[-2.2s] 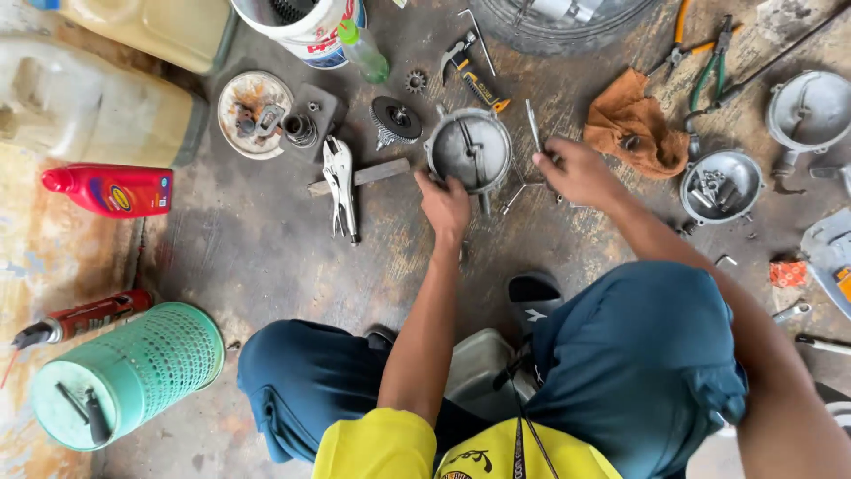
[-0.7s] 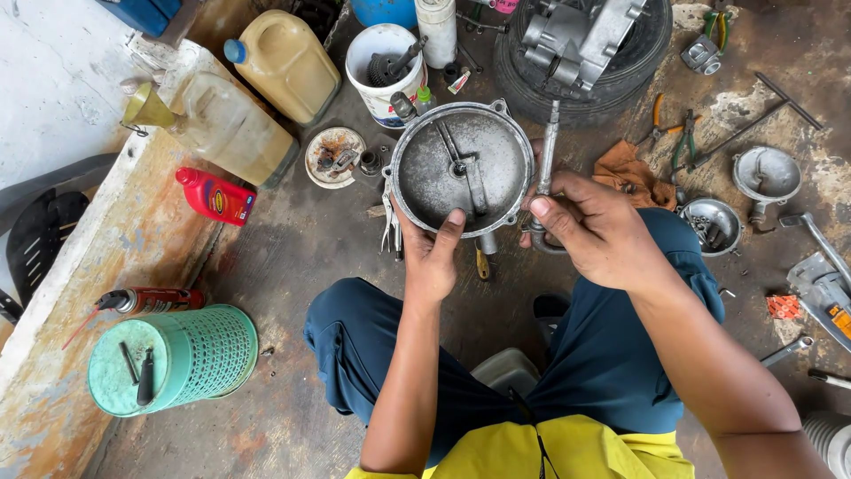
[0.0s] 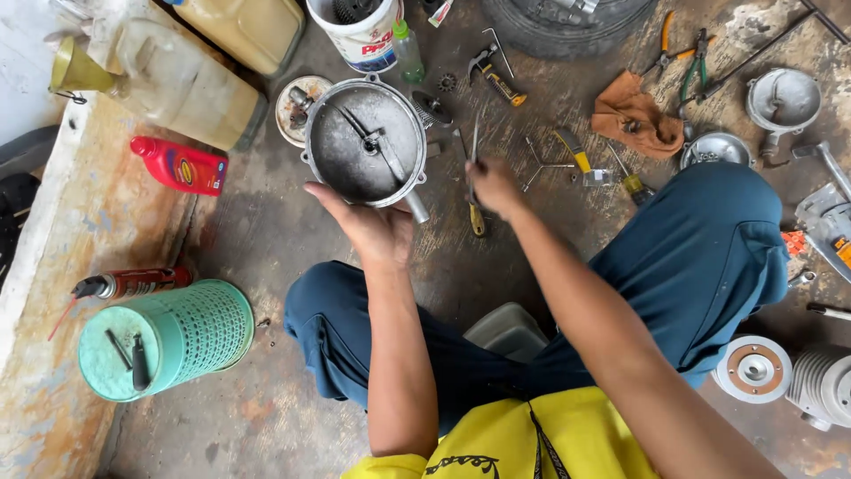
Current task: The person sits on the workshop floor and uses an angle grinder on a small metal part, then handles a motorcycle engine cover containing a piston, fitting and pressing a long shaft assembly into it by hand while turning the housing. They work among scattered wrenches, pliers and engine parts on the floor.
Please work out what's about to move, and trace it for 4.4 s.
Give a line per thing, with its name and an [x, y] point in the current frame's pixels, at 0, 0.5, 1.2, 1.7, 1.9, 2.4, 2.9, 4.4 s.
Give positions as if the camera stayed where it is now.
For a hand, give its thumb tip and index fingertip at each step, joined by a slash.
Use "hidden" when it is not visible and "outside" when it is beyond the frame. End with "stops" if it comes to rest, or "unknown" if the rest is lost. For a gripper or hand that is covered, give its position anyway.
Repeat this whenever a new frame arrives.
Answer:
round aluminium engine cover: [367, 142] [440, 136] [447, 137] [421, 143] [415, 141] [404, 78] [519, 114] [525, 134]
steel shaft with lever end: [475, 146] [500, 208] [500, 212] [498, 222] stops
left hand: [306, 185]/[343, 139] [387, 152]/[416, 129] [398, 147]/[419, 129] [367, 162]/[396, 142] [361, 162]/[388, 140] [339, 104]/[372, 70] [471, 112]/[500, 102] [488, 124]/[504, 127]
right hand: [465, 164]/[468, 176] [496, 221]/[505, 226] [496, 218]/[508, 218] [498, 171]/[503, 171] [495, 162]/[498, 160] [535, 62]/[536, 49] [698, 102]/[686, 94] [644, 145]/[644, 136]

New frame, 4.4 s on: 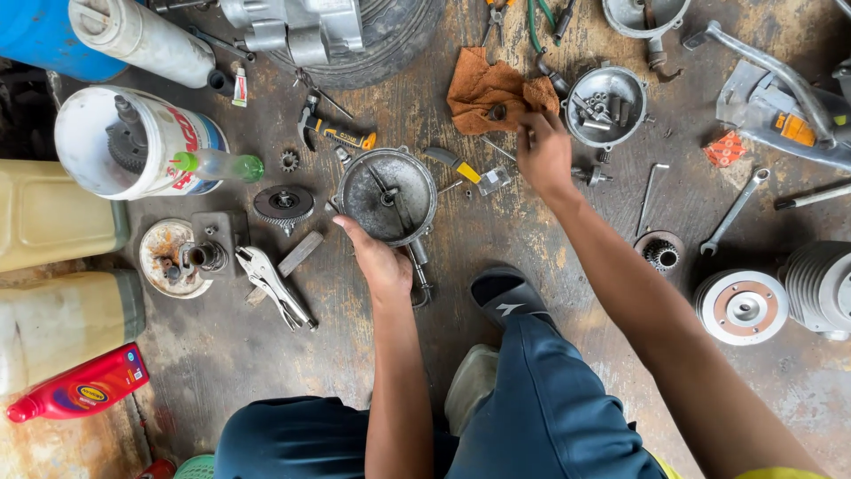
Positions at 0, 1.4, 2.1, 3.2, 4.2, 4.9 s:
round aluminium engine cover: [387, 197] [395, 196] [417, 195] [358, 236] [357, 273] [354, 273]
left hand: [337, 220]/[366, 194] [341, 219]/[372, 193] [363, 215]/[398, 188] [309, 269]/[345, 224] [309, 312]/[351, 260] [313, 302]/[342, 257]
right hand: [524, 129]/[519, 119] [471, 204]/[467, 187] [507, 213]/[504, 203] [496, 232]/[493, 223] [425, 226]/[419, 218] [414, 240]/[405, 232]

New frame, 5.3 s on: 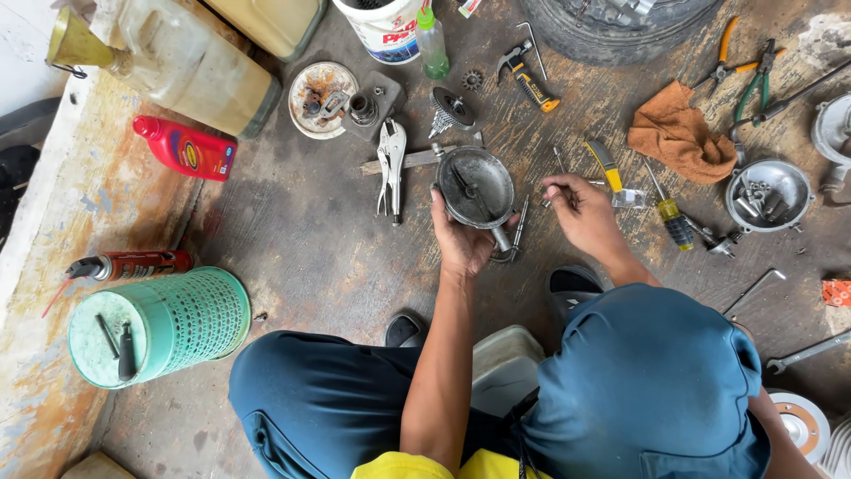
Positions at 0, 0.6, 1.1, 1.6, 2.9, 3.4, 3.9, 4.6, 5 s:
round aluminium engine cover: [475, 186] [381, 69] [345, 146] [284, 149] [292, 188] [297, 178] [303, 180] [311, 181] [316, 177]
small rusty metal strip: hidden hidden hidden hidden hidden hidden [326, 104] [295, 153] [295, 155]
left hand: [429, 193]/[479, 173] [310, 34]/[405, 54] [287, 119]/[320, 87] [224, 153]/[295, 129] [254, 203]/[287, 182] [261, 197]/[295, 172] [266, 196]/[296, 174] [264, 214]/[299, 176] [270, 211]/[308, 173]
right hand: [551, 194]/[545, 185] [581, 136]/[567, 116] [664, 67]/[655, 25] [438, 80]/[436, 63] [340, 119]/[333, 116] [337, 120]/[328, 117] [332, 122]/[322, 112] [309, 156]/[304, 148] [305, 159]/[301, 152]

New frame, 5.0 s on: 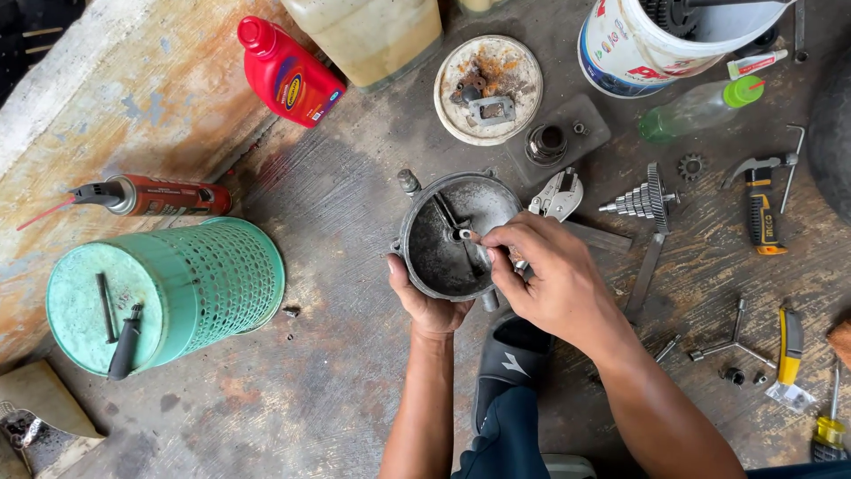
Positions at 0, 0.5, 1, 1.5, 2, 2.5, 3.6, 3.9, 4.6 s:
round aluminium engine cover: [461, 237] [471, 234] [475, 235] [478, 231] [452, 238] [459, 242] [477, 237] [480, 236] [448, 251]
small rusty metal strip: [479, 239] [476, 236] [480, 236] [488, 235] [533, 256] [489, 251] [487, 238] [490, 238] [553, 266]
left hand: [383, 259]/[448, 221] [402, 262]/[456, 226] [413, 263]/[467, 233] [438, 259]/[461, 210] [372, 255]/[434, 211] [374, 263]/[435, 218] [424, 280]/[456, 223] [444, 286]/[458, 210] [367, 262]/[427, 216]
right hand: [490, 252]/[492, 241] [487, 252]/[489, 244] [490, 244]/[490, 235] [502, 241]/[503, 235] [566, 252]/[554, 244] [502, 260]/[504, 251] [503, 243]/[504, 239] [509, 240]/[505, 234] [591, 264]/[576, 260]

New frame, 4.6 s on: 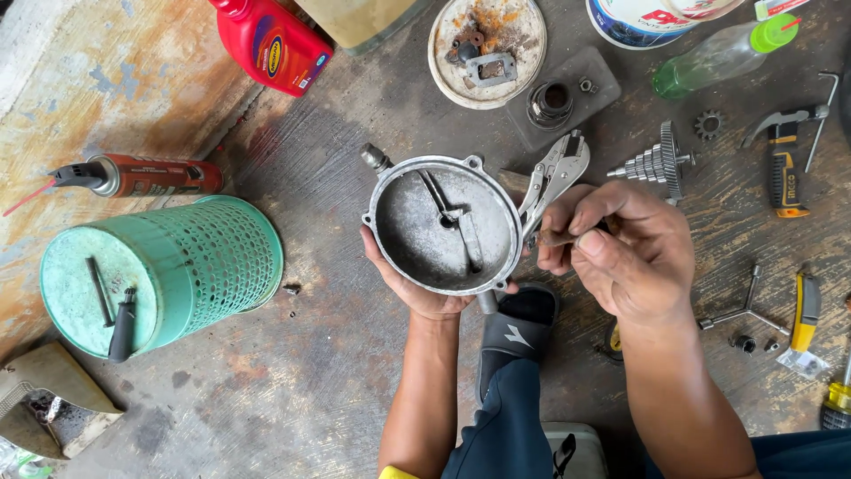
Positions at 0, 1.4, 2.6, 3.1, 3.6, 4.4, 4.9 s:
round aluminium engine cover: [445, 224] [466, 215] [472, 216] [472, 214] [447, 213] [452, 222] [463, 222]
small rusty metal strip: [555, 238] [482, 221] [504, 223] [503, 219] [507, 219] [491, 237] [493, 232]
left hand: [361, 238]/[422, 188] [398, 271]/[442, 210] [440, 279]/[440, 194] [446, 288]/[435, 205] [380, 260]/[424, 200] [370, 265]/[426, 203] [385, 276]/[430, 211]
right hand: [596, 236]/[580, 232] [479, 231]/[492, 214] [492, 230]/[497, 218] [503, 221]/[503, 212] [536, 224]/[535, 213] [499, 248]/[508, 233] [487, 237]/[501, 220]

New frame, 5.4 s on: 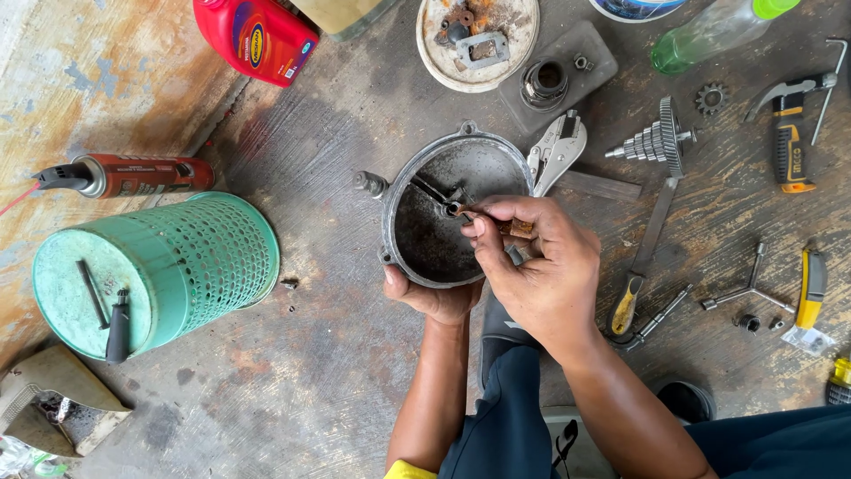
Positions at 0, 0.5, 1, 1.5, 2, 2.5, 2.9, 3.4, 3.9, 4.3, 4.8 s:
round aluminium engine cover: [457, 209] [459, 209] [462, 209] [444, 211] [442, 212] [443, 218] [441, 249] [429, 191] [489, 182] [607, 196] [685, 232]
small rusty metal strip: [484, 218] [481, 221] [482, 223] [552, 226] [601, 204] [582, 196] [599, 206] [590, 176] [639, 194] [751, 231] outside
left hand: [382, 271]/[428, 203] [387, 273]/[432, 205] [395, 271]/[440, 210] [360, 244]/[418, 184] [357, 248]/[415, 185] [362, 264]/[409, 198] [359, 289]/[408, 198] [369, 221]/[409, 174] [416, 210]/[468, 167] [559, 191]/[585, 176] [666, 214]/[636, 198]
right hand: [477, 225]/[493, 211] [485, 234]/[499, 220] [498, 229]/[505, 222] [589, 233]/[585, 225] [629, 213]/[623, 208] [603, 212]/[604, 204] [610, 217]/[618, 203] [606, 190]/[616, 172] [655, 208]/[660, 199] [787, 262]/[785, 255] outside

